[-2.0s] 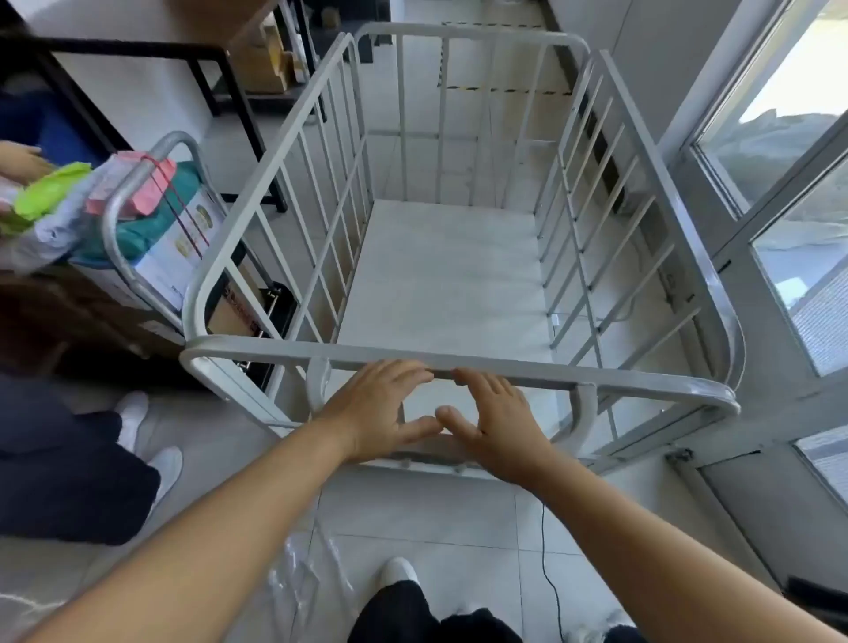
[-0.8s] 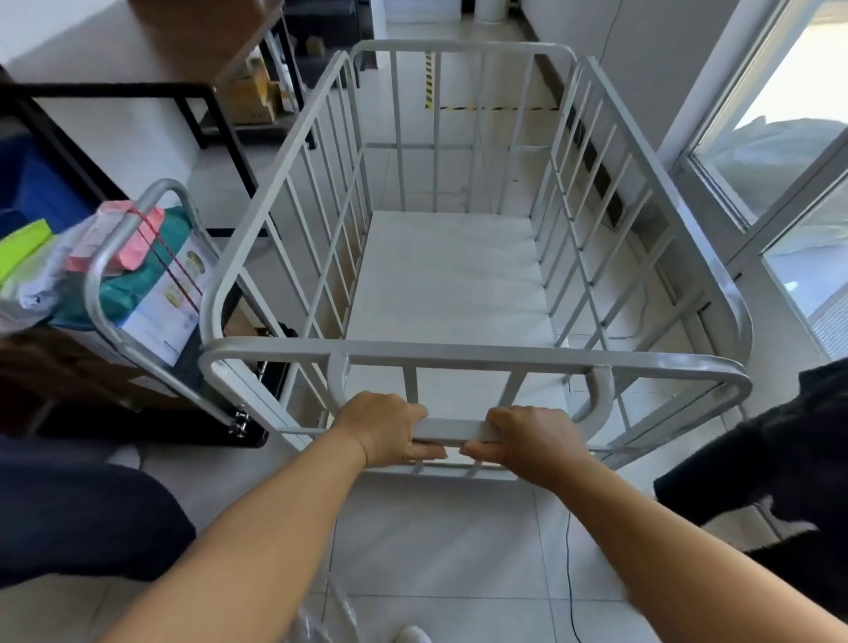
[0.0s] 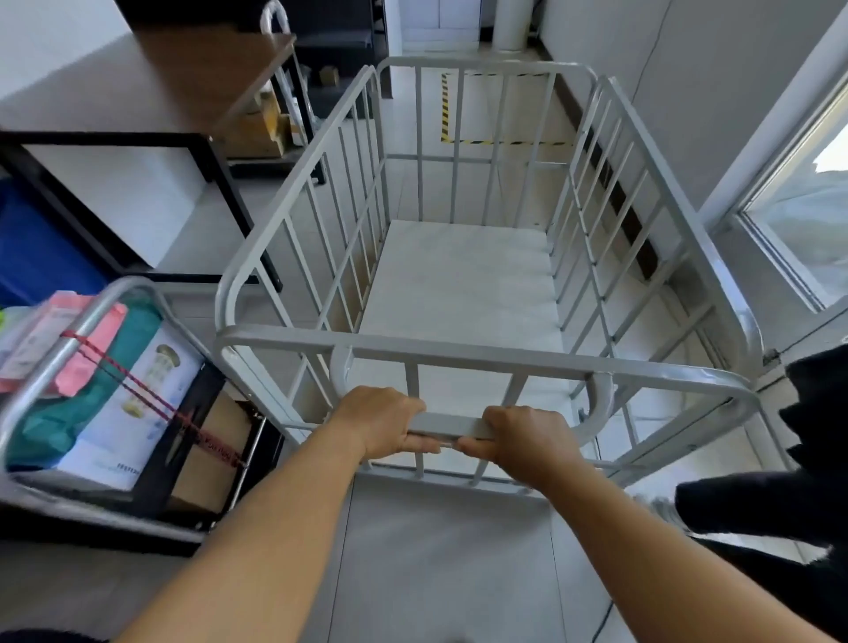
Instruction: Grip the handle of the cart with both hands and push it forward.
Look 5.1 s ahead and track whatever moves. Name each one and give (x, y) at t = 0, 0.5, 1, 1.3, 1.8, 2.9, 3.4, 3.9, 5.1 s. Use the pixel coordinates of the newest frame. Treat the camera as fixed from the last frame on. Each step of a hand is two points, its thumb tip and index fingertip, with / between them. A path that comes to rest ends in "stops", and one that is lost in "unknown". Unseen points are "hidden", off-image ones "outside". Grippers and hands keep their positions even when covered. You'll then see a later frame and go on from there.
white metal cage cart: (466, 272) (434, 193) (422, 143) (427, 113) (421, 79) (437, 29) (448, 16) (464, 1) outside
left hand: (441, 445)/(409, 422) (428, 325)/(404, 313) (409, 247)/(390, 243) (403, 208)/(384, 199) (399, 158)/(384, 154) (415, 89)/(404, 89) (436, 70)/(425, 73) (454, 53)/(443, 55) (501, 17)/(492, 21)
right hand: (454, 437)/(494, 431) (440, 318)/(475, 318) (418, 240)/(448, 242) (409, 200)/(438, 205) (405, 153)/(429, 157) (421, 83)/(437, 90) (442, 65)/(456, 69) (459, 47)/(472, 51) (505, 13)/(514, 17)

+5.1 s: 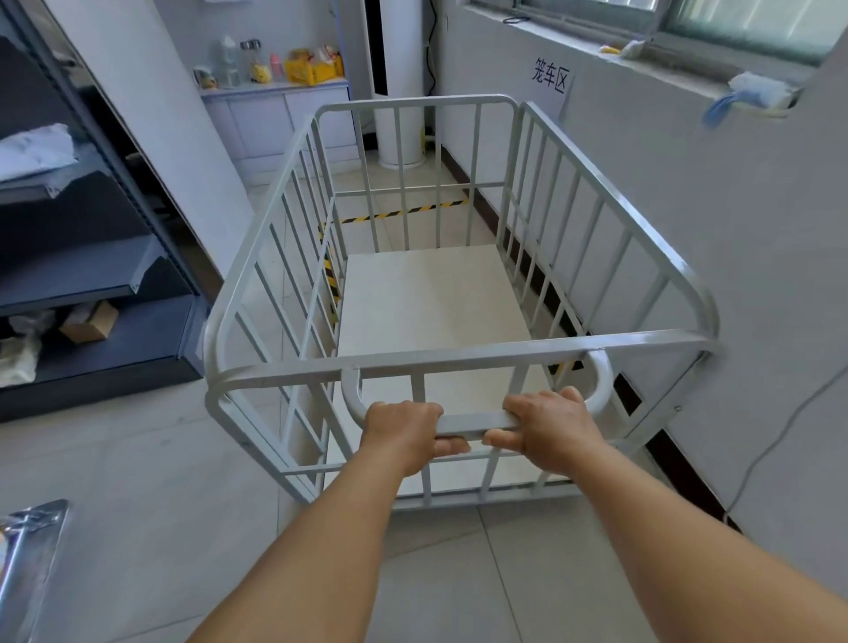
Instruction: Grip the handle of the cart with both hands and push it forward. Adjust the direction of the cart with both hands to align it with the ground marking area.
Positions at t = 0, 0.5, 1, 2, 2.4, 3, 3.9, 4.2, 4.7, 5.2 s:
white metal cage cart: (435, 294) (468, 226) (476, 182) (453, 139) (452, 138) (421, 134) (358, 142) (348, 138) (334, 147) (336, 147)
left hand: (468, 439)/(431, 429) (501, 340)/(469, 337) (521, 274)/(489, 277) (478, 212)/(455, 217) (478, 209)/(455, 208) (396, 181)/(380, 168) (296, 187)/(300, 158) (294, 181)/(314, 157) (297, 185)/(323, 168) (320, 184)/(327, 182)
right hand: (481, 427)/(510, 424) (512, 328)/(531, 326) (527, 263)/(540, 262) (485, 202)/(500, 205) (484, 201)/(497, 206) (410, 174)/(417, 176) (303, 175)/(323, 182) (297, 178)/(320, 184) (309, 192)/(321, 197) (317, 195)/(320, 197)

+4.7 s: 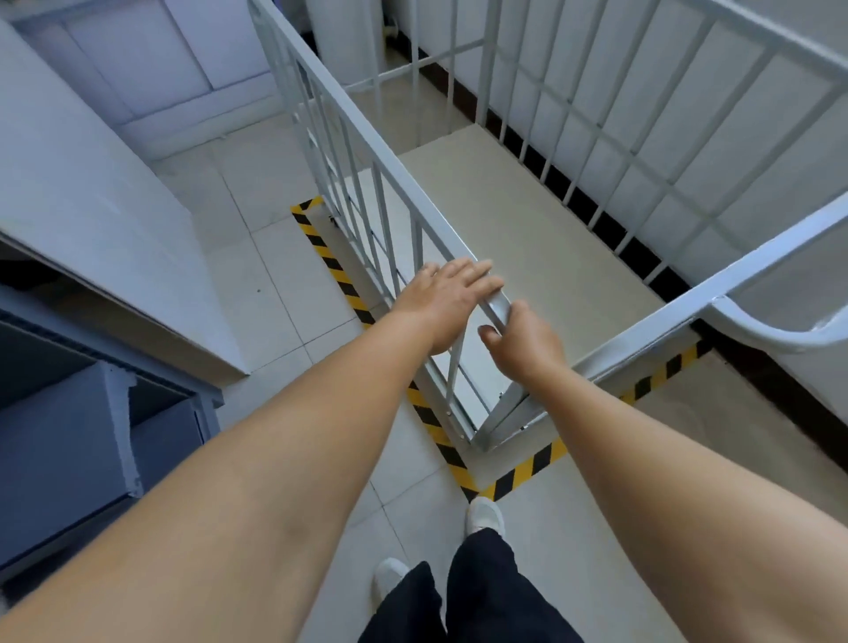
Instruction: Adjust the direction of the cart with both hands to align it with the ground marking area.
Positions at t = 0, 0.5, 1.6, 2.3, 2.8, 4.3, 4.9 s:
white metal cage cart: (517, 219) (500, 218) (517, 233) stops
left hand: (451, 309)/(499, 266) (489, 290)/(491, 277) (526, 327)/(544, 320) (508, 306)/(523, 301) (507, 305)/(523, 301) (514, 302)/(531, 296) (514, 299)/(527, 297)
right hand: (487, 324)/(507, 323) (496, 320)/(501, 323) (539, 368)/(548, 364) (540, 349)/(542, 351) (540, 351)/(543, 350) (547, 349)/(556, 348) (546, 346)/(554, 345)

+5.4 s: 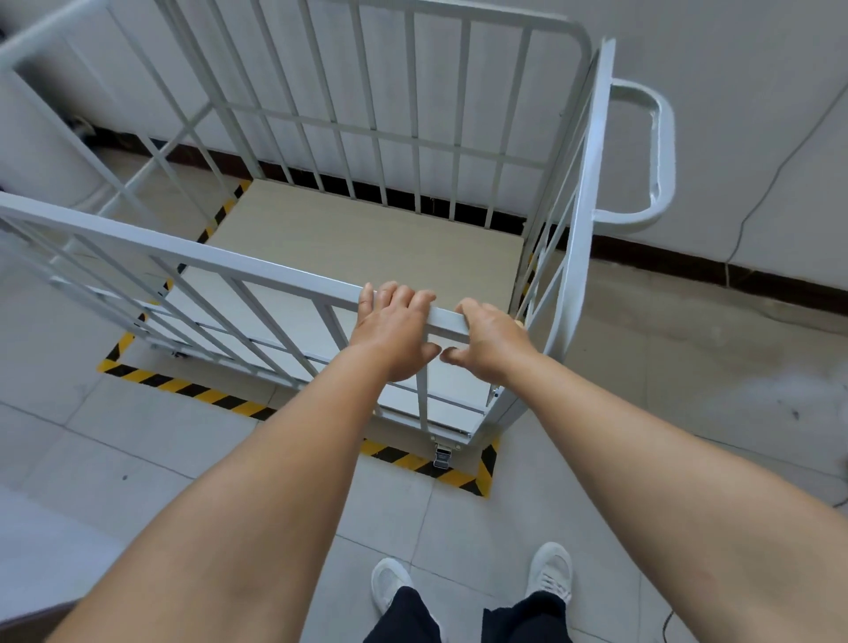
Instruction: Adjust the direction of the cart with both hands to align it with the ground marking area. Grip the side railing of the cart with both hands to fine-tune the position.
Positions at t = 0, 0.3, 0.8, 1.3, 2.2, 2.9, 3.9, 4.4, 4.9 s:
white metal cage cart: (358, 252) (368, 257) (378, 241) (378, 241) (390, 215) (388, 218) (394, 226) (392, 233) (396, 228)
left hand: (440, 336)/(431, 286) (494, 311)/(471, 271) (620, 246)/(580, 215) (654, 143)/(620, 122) (631, 54)/(598, 54) (609, 51)/(588, 54) (600, 59)/(600, 61) (606, 72)/(609, 73) (613, 74)/(618, 70)
right hand: (440, 347)/(457, 320) (485, 332)/(497, 275) (640, 243)/(638, 206) (678, 137)/(678, 111) (630, 36)/(617, 22) (595, 25)/(581, 20) (569, 43)/(551, 58) (558, 60)/(548, 68) (557, 63)/(552, 70)

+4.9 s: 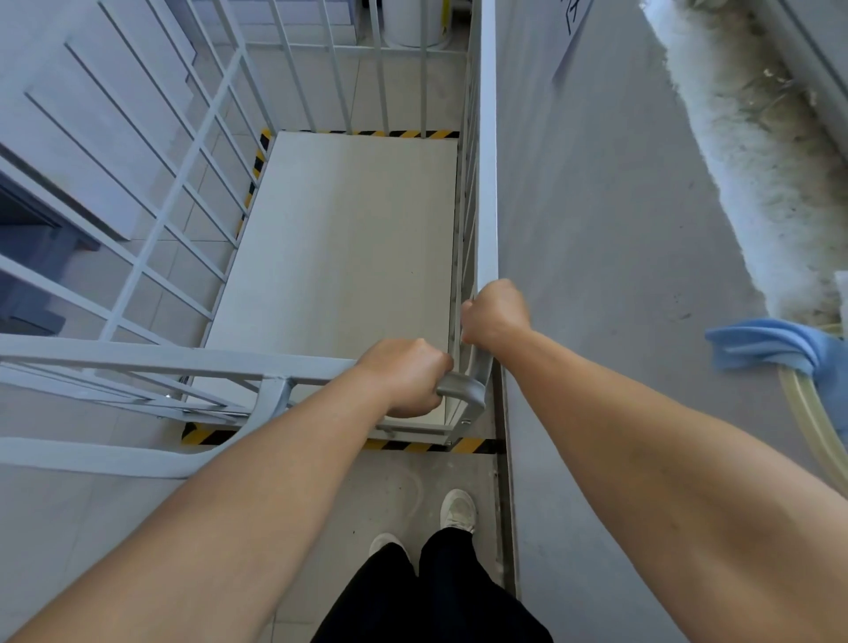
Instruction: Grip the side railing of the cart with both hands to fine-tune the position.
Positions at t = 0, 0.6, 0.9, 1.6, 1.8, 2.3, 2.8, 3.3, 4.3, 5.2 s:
white metal cage cart: (331, 245) (305, 275) (285, 284) (294, 274) (290, 276) (291, 276) (293, 278) (294, 274) (304, 273) (286, 273)
left hand: (433, 378)/(434, 382) (366, 431)/(368, 428) (347, 431)/(347, 431) (418, 420)/(383, 424) (423, 408)/(390, 429) (437, 383)/(409, 377) (433, 383)/(409, 379) (436, 383)/(408, 373) (434, 386)/(411, 367) (397, 398)/(377, 373)
right hand: (476, 300)/(482, 303) (414, 354)/(429, 353) (402, 350)/(417, 352) (398, 315)/(403, 335) (415, 313)/(409, 331) (413, 311)/(408, 331) (416, 312)/(411, 328) (412, 310)/(414, 331) (408, 310)/(409, 331) (377, 319)/(377, 343)

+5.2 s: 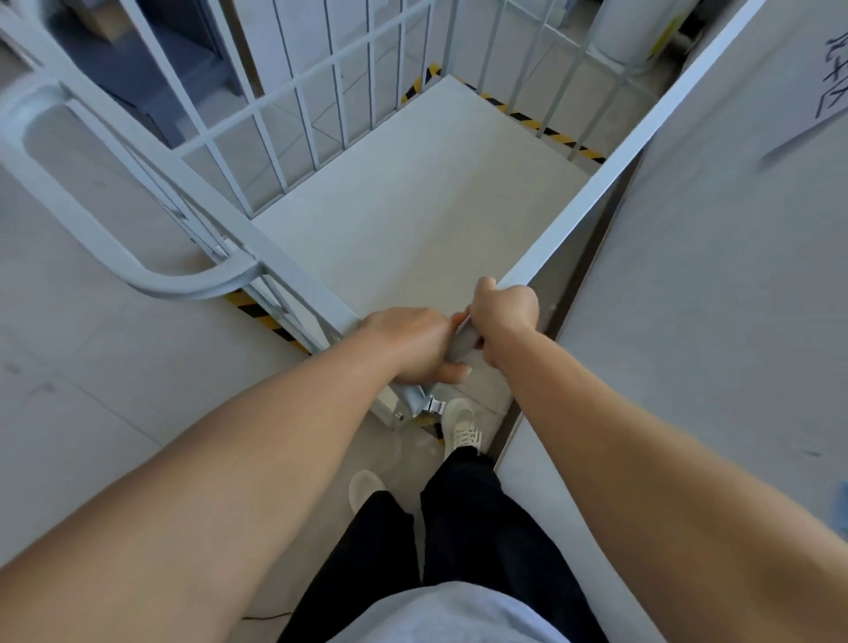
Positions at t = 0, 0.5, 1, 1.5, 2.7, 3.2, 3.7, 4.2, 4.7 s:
white metal cage cart: (417, 199) (391, 195) (382, 200) (393, 193) (418, 175) (389, 179) (382, 177) (295, 171) (200, 131)
left hand: (470, 364)/(460, 332) (410, 338)/(395, 331) (413, 324)/(396, 314) (413, 328)/(392, 317) (408, 321)/(384, 309) (408, 322)/(385, 311) (422, 327)/(386, 312) (285, 278)/(274, 248) (79, 226)/(91, 158)
right hand: (488, 284)/(473, 306) (441, 267)/(427, 291) (414, 263)/(438, 234) (413, 269)/(452, 284) (401, 270)/(443, 282) (402, 261)/(444, 285) (407, 260)/(442, 283) (277, 229)/(298, 233) (103, 181)/(157, 160)

